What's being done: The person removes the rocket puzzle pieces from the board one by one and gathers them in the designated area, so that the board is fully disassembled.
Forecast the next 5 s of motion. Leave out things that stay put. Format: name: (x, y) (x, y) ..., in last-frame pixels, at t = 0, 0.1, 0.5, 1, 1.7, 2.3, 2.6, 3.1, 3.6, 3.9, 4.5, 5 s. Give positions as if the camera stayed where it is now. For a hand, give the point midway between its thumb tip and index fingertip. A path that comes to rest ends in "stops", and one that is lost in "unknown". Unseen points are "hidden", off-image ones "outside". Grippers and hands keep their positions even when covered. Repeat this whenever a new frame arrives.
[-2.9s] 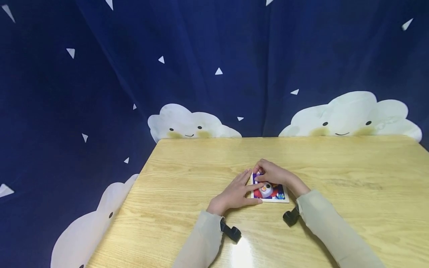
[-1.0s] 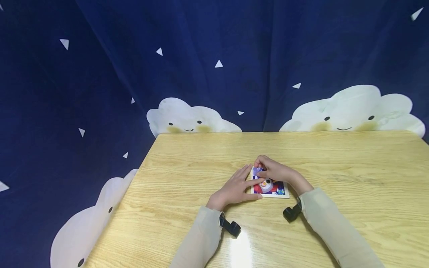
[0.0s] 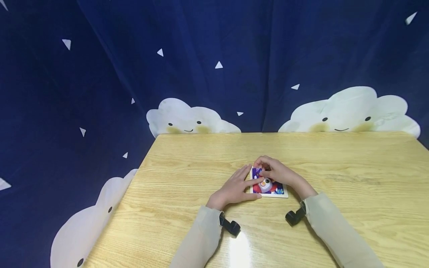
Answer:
purple corner puzzle piece: (257, 171) (257, 171) (256, 172) (256, 171) (257, 171) (259, 167) (260, 167) (265, 167) (271, 167) (276, 167) (285, 166) (293, 166)
right hand: (259, 170) (259, 170) (259, 170) (259, 169) (259, 167) (261, 164) (262, 164) (266, 164) (273, 164) (278, 164) (286, 164) (295, 163)

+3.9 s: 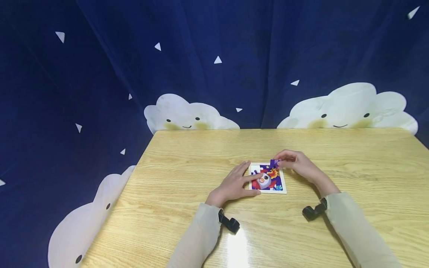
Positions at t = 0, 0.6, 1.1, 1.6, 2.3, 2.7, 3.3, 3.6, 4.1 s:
purple corner puzzle piece: (275, 164) (284, 163) (292, 163) (298, 163) (305, 163) stops
right hand: (277, 160) (285, 161) (294, 160) (300, 160) (308, 159) stops

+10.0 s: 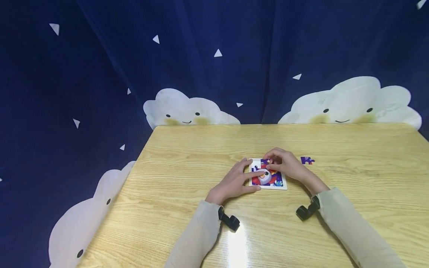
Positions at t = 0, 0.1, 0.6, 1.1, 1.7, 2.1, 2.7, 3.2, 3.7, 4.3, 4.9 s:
purple and red edge puzzle piece: (265, 162) (265, 162) (265, 162) (266, 162) (267, 163) (273, 162) (284, 160) (294, 159) (301, 159) (313, 158) (323, 159)
right hand: (266, 162) (266, 162) (267, 161) (267, 160) (269, 159) (274, 158) (286, 157) (296, 156) (304, 156) (316, 154) (326, 153)

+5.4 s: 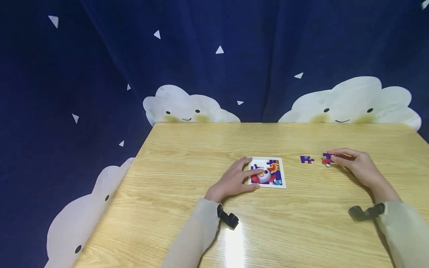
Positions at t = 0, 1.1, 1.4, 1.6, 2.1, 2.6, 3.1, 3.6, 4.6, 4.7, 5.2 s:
right hand: (331, 154) (328, 156) (328, 157) (328, 157) (328, 157) (309, 158) (288, 159) (275, 161) stops

